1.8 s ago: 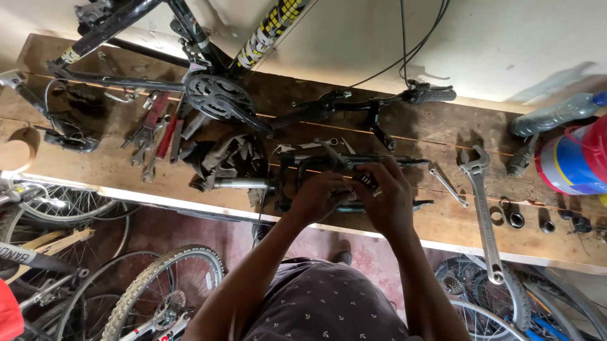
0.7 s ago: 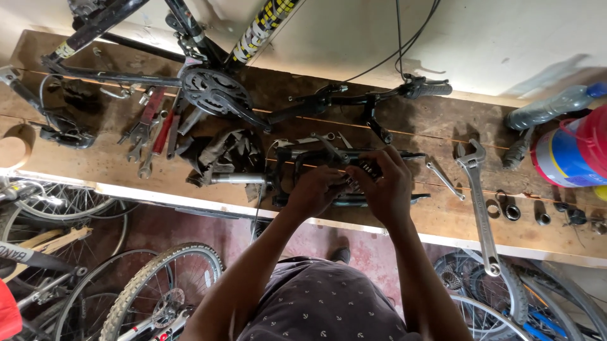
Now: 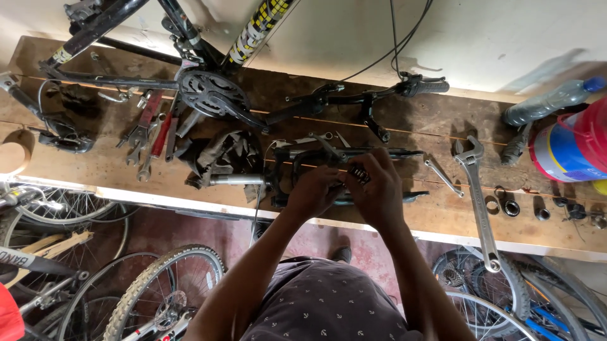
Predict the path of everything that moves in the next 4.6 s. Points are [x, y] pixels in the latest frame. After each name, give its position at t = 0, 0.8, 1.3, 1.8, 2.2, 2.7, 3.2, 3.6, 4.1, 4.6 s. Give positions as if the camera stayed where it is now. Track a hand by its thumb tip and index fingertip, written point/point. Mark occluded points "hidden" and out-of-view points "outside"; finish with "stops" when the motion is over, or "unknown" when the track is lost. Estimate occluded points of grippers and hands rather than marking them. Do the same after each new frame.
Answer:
folding hex key multi-tool: [359, 174] [360, 170] [355, 165] [354, 156] [353, 164] [354, 172] [350, 187] [354, 173] [351, 180] [350, 171]
left hand: [346, 189]/[343, 190] [341, 189]/[339, 191] [341, 192]/[341, 190] [337, 192]/[338, 187] [335, 191]/[338, 182] [341, 191]/[338, 186] [349, 182]/[348, 185] [357, 196]/[349, 173] [348, 180]/[342, 184] [353, 188]/[348, 172]
right hand: [341, 173]/[350, 164] [353, 162]/[351, 164] [339, 163]/[340, 153] [338, 142]/[341, 150] [336, 165]/[336, 169] [366, 145]/[347, 168] [395, 171]/[345, 171] [406, 130]/[354, 145] [389, 153]/[350, 162] [347, 145]/[336, 146]

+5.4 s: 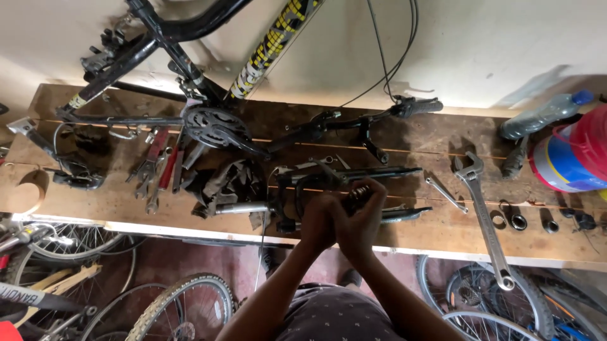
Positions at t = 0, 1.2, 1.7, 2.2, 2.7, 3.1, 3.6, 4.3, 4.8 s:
folding hex key multi-tool: [358, 195] [362, 196] [364, 195] [358, 194] [347, 199] [359, 207] [360, 208] [358, 205] [355, 202]
left hand: [346, 205]/[346, 211] [358, 213]/[350, 206] [352, 210]/[350, 207] [350, 214]/[347, 203] [343, 215]/[342, 206] [350, 207]/[345, 206] [348, 212]/[346, 207] [348, 212]/[345, 209] [351, 221]/[349, 200]
right hand: [328, 195]/[358, 184] [343, 180]/[349, 174] [381, 171]/[354, 177] [342, 190]/[333, 179] [329, 188]/[332, 198] [341, 206]/[349, 211] [341, 212]/[356, 211] [343, 204]/[354, 202] [363, 214]/[357, 192]

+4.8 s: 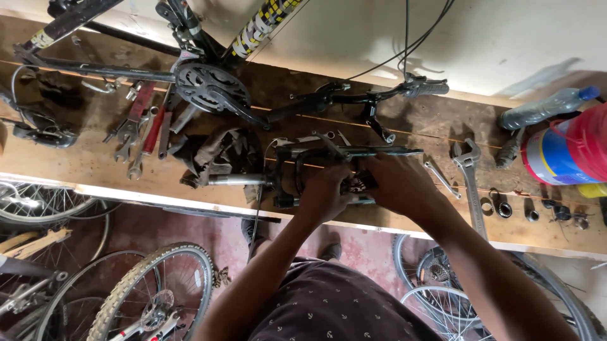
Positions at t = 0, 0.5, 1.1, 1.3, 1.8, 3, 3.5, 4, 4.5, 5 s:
folding hex key multi-tool: [362, 181] [350, 188] [353, 185] [350, 179] [355, 183] hidden [354, 185] [374, 171] [397, 155] [400, 184]
left hand: [354, 200]/[353, 178] [351, 198]/[356, 182] [349, 193]/[349, 182] [349, 192]/[348, 185] [351, 191]/[351, 185] [349, 188]/[348, 180] [356, 198]/[352, 181] [354, 193]/[354, 182] stops
right hand: [369, 193]/[365, 171] [346, 211]/[349, 181] [356, 200]/[352, 178] [362, 193]/[350, 180] [360, 186]/[361, 177] [364, 193]/[347, 186] [342, 195]/[365, 183] [368, 189]/[354, 185] [374, 163]/[381, 145] [397, 178]/[405, 173]

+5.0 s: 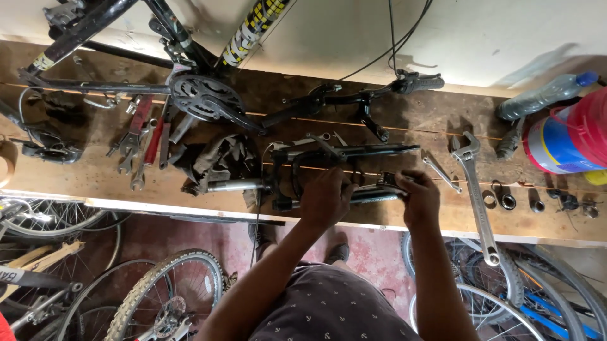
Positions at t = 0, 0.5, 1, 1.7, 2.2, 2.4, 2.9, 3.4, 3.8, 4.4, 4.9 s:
black bicycle suspension fork: [313, 178] [311, 179] [309, 179] [310, 178] [309, 179] [310, 179] [310, 180] [309, 179] [312, 179] [326, 190] [431, 193]
folding hex key multi-tool: [396, 181] [393, 180] [381, 173] [374, 175] [366, 171] [363, 172] [368, 175] [407, 165] [403, 240] [420, 254] hidden
left hand: [352, 189]/[345, 186] [352, 200]/[351, 178] [349, 192]/[350, 183] [351, 191]/[351, 188] [349, 191]/[347, 191] [348, 190]/[346, 191] [351, 190]/[351, 191] [351, 190]/[351, 178] [334, 213]/[334, 174] [346, 232]/[342, 189] [421, 268]/[402, 182]
right hand: [393, 176]/[401, 170] [374, 176]/[387, 168] [361, 172]/[374, 162] [355, 172]/[367, 165] [349, 164]/[358, 163] [345, 162]/[354, 162] [356, 164]/[361, 166] [402, 157]/[401, 155] [392, 194]/[392, 215] [404, 231]/[404, 226] [418, 193]/[400, 163]

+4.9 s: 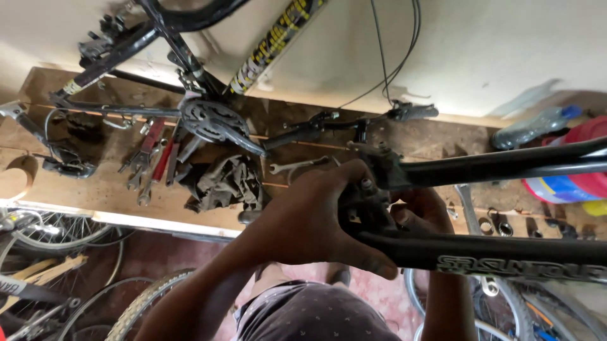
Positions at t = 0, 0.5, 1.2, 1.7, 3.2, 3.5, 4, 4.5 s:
black bicycle suspension fork: [403, 210] [414, 216] [414, 216] [348, 200] [323, 202] stops
folding hex key multi-tool: hidden hidden hidden [432, 268] [369, 192] [367, 194] stops
left hand: [389, 278]/[380, 201] [413, 307]/[390, 207] [427, 300]/[402, 199] [386, 235]/[366, 185] [362, 219]/[360, 204] [359, 214]/[360, 211] stops
right hand: [401, 214]/[388, 185] [412, 183]/[407, 182] [402, 220]/[407, 245] [437, 229]/[428, 241] [382, 175]/[364, 184] [382, 176]/[362, 187] [378, 176]/[360, 190] [378, 180]/[360, 192]

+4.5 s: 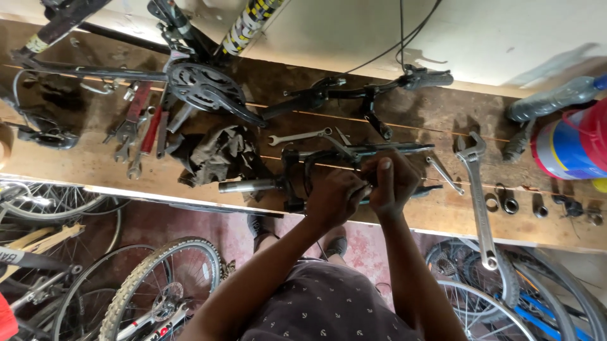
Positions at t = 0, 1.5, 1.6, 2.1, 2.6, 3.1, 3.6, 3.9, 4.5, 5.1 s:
left hand: [364, 191]/[365, 189] [354, 195]/[355, 193] [354, 192]/[354, 195] [349, 189]/[351, 188] [360, 193]/[363, 184] [364, 191]/[359, 187] [357, 192]/[359, 179] [355, 189]/[357, 188] [361, 193]/[352, 191] [360, 192]/[351, 189]
right hand: [388, 159]/[366, 170] [359, 156]/[360, 169] [355, 167]/[361, 175] [344, 172]/[350, 172] [376, 158]/[371, 173] [388, 140]/[363, 154] [351, 173]/[350, 173] [355, 168]/[362, 169] [360, 163]/[354, 170] [361, 172]/[353, 171]

